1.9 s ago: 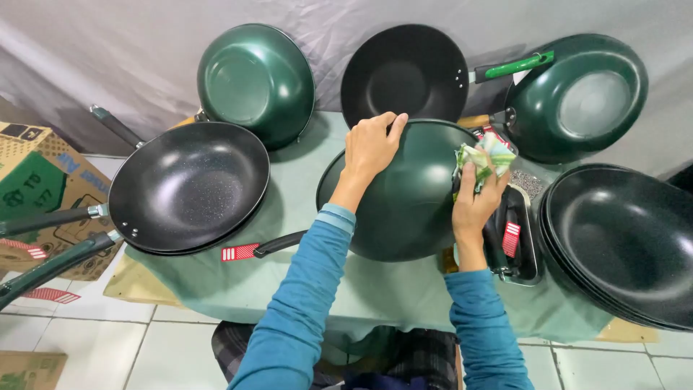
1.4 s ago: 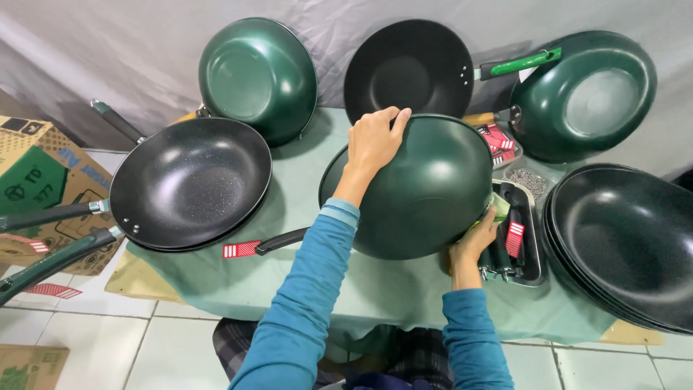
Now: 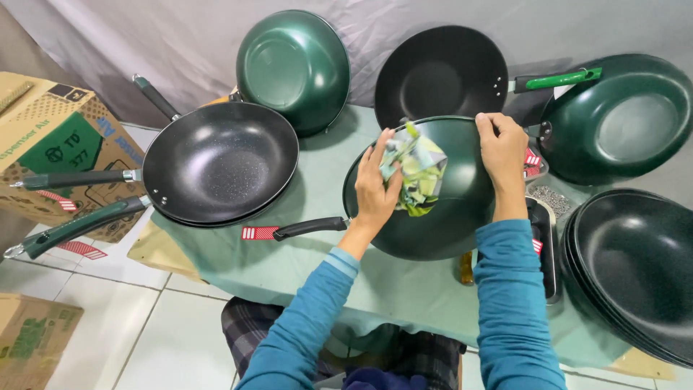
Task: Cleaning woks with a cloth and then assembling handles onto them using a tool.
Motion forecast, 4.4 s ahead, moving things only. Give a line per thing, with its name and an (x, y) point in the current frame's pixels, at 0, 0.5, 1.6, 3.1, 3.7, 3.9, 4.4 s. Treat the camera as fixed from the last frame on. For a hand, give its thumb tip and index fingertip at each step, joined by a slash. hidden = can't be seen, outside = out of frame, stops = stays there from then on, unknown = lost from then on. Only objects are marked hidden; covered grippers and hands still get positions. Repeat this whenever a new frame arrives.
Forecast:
green and white patterned cloth: (415, 169) (377, 191) (391, 203) (350, 224) (323, 224) (346, 221) (407, 201)
left hand: (395, 163)/(386, 131) (354, 187)/(362, 168) (410, 213)/(390, 190) (342, 203)/(334, 197) (306, 202)/(297, 198) (328, 202)/(324, 197) (430, 219)/(418, 195)

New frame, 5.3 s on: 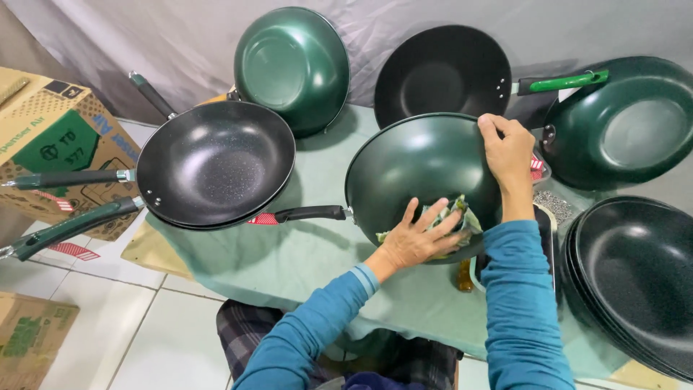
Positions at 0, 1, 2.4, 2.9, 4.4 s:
green wok with black interior and dark green handle: (429, 186) (429, 187) (428, 186) (424, 187) (409, 200)
green and white patterned cloth: (446, 225) (448, 203) (444, 256) (457, 207) (397, 151)
left hand: (463, 243)/(466, 229) (462, 222)/(467, 200) (455, 271)/(473, 272) (471, 220)/(481, 207) (417, 130)/(381, 84)
right hand: (482, 117)/(482, 118) (482, 119)/(482, 120) (484, 118)/(481, 120) (478, 119)/(477, 123) (406, 159)/(419, 126)

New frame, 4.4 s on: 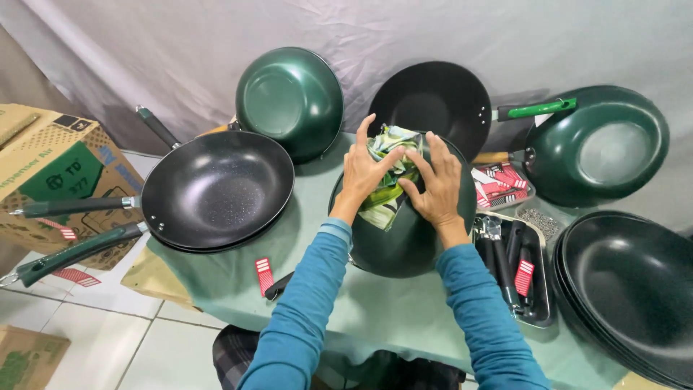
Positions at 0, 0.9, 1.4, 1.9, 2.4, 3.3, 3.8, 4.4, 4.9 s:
green wok with black interior and dark green handle: (403, 217) (413, 217) (411, 226) (416, 246) (419, 251) (396, 244) (386, 238) (401, 233) (398, 231)
green and white patterned cloth: (390, 171) (431, 170) (438, 159) (435, 174) (445, 180) (465, 271) (408, 299) (406, 278) (352, 174)
left hand: (407, 152)/(372, 112) (402, 141)/(400, 139) (409, 157)/(405, 160) (340, 242)/(351, 243) (318, 295)/(361, 305) (314, 251)/(316, 241) (319, 207)/(322, 200) (344, 157)/(345, 161) (319, 151)/(335, 134)
right hand: (398, 179)/(408, 149) (410, 191)/(417, 171) (434, 171)/(447, 150) (425, 178)/(431, 174) (436, 185)/(440, 184) (475, 266)/(466, 270) (414, 297)/(409, 307) (431, 267)/(412, 264) (348, 189)/(351, 167)

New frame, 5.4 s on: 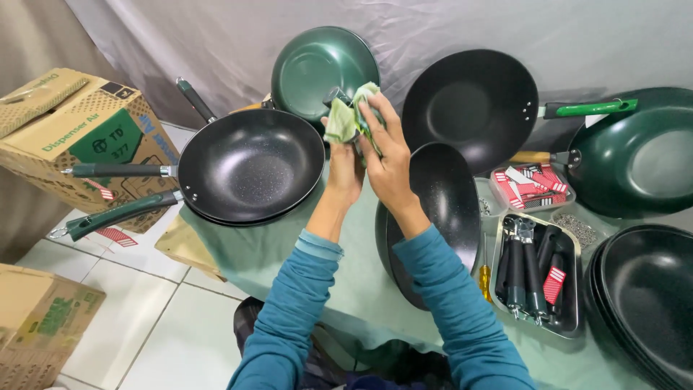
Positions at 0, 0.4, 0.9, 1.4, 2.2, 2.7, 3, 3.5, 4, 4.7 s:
green and white patterned cloth: (350, 116) (362, 122) (366, 142) (368, 180) (368, 260) (374, 245) (422, 234) (375, 234) (370, 219) (369, 211)
left hand: (326, 116)/(353, 99) (317, 112)/(354, 99) (309, 123)/(345, 109) (326, 122)/(344, 115) (311, 138)/(329, 152) (328, 136)/(334, 142) (328, 137)/(335, 145) stops
right hand: (359, 132)/(359, 104) (367, 137)/(362, 113) (371, 155)/(366, 132) (377, 196)/(374, 173) (378, 286)/(367, 253) (376, 264)/(372, 242) (424, 250)/(423, 245) (376, 253)/(377, 243) (365, 236)/(360, 225) (360, 221)/(368, 209)

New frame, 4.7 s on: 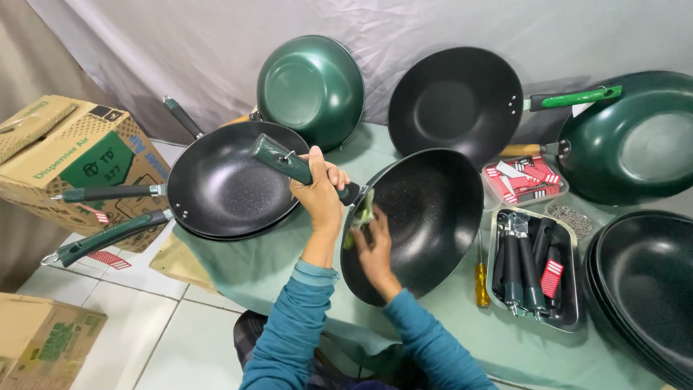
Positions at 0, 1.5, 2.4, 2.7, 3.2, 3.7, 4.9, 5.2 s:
green and white patterned cloth: (361, 218) (413, 247) (413, 249) (372, 259) (378, 260) (379, 260) (369, 231) (381, 204)
left hand: (314, 150)/(321, 156) (342, 148)/(344, 154) (356, 279)/(344, 233) (357, 281)/(344, 231) (359, 278)/(347, 228) stops
right hand: (352, 228)/(360, 215) (415, 266)/(409, 250) (412, 268)/(410, 250) (379, 279)/(369, 260) (368, 285)/(375, 260) (370, 288)/(379, 259) (356, 258)/(354, 233) (373, 214)/(376, 192)

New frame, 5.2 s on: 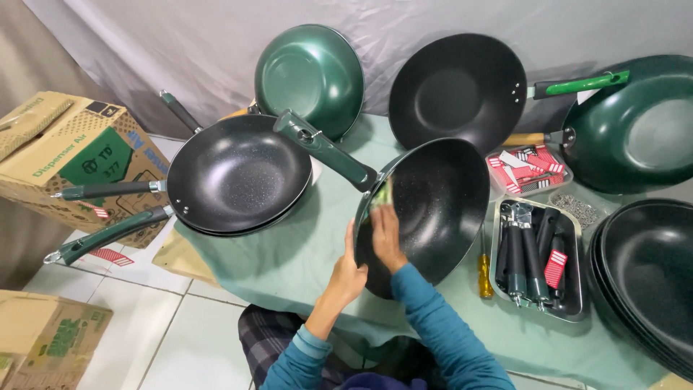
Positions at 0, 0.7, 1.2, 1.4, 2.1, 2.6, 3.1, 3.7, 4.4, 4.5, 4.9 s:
green and white patterned cloth: (382, 195) (416, 160) (427, 225) (441, 202) (427, 178) (427, 207) (388, 242) (464, 167) (457, 214) (463, 211) (414, 250)
right hand: (374, 206)/(377, 183) (414, 176)/(403, 155) (424, 246)/(419, 224) (433, 217)/(433, 196) (405, 187)/(425, 171) (408, 220)/(421, 200) (384, 266)/(377, 245) (452, 183)/(449, 165) (457, 228)/(453, 213) (461, 223)/(457, 204) (420, 268)/(408, 243)

